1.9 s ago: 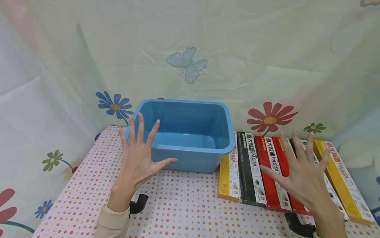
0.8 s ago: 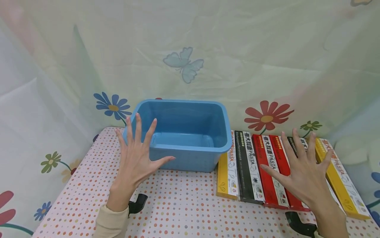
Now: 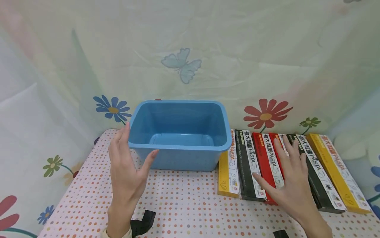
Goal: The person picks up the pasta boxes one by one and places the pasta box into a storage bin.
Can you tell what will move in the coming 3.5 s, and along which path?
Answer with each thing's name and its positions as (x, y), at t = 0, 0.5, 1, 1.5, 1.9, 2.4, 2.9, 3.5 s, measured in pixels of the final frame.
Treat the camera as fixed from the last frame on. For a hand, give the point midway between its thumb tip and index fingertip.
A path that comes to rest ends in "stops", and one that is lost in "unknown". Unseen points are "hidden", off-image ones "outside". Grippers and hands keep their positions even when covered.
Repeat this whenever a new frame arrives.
yellow pasta box: (229, 165) (229, 165) (229, 165) (229, 165) (228, 163) (232, 163) (256, 133) (192, 111)
left hand: (150, 136) (158, 145) (166, 142) (167, 141) stops
right hand: (270, 155) (237, 168) (231, 172) (234, 175) (238, 179) (244, 180) (277, 159) (228, 124)

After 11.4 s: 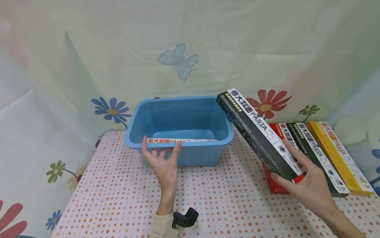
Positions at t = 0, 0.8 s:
black pasta box: (259, 136) (193, 112)
right hand: (286, 157) (222, 113)

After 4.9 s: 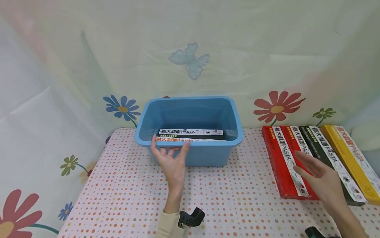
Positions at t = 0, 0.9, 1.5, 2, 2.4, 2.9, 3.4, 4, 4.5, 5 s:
red pasta box: (284, 161) (278, 160) (272, 161) (272, 161) (273, 161) (285, 150) (237, 109) (198, 127) (188, 130) (188, 132)
right hand: (303, 157) (295, 170) (289, 176) (290, 178) (295, 177) (314, 167) (271, 124) (226, 126) (214, 127) (216, 132)

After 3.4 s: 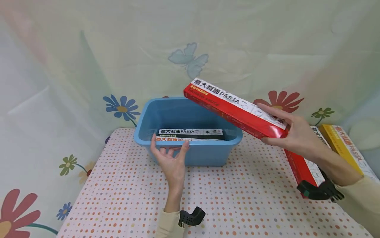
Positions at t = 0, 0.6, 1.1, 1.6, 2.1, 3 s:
red pasta box: (236, 108) (197, 127) (187, 129) (187, 132) (187, 133) (189, 138)
right hand: (269, 123) (225, 126) (213, 127) (215, 131) (215, 132) unknown

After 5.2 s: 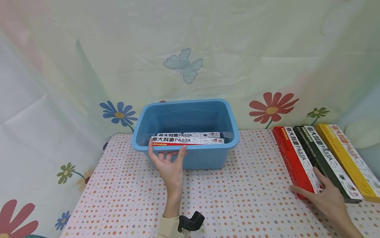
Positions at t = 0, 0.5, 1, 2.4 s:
red pasta box: (297, 161) (297, 161) (289, 149) hidden
right hand: (315, 177) (318, 177) (311, 163) unknown

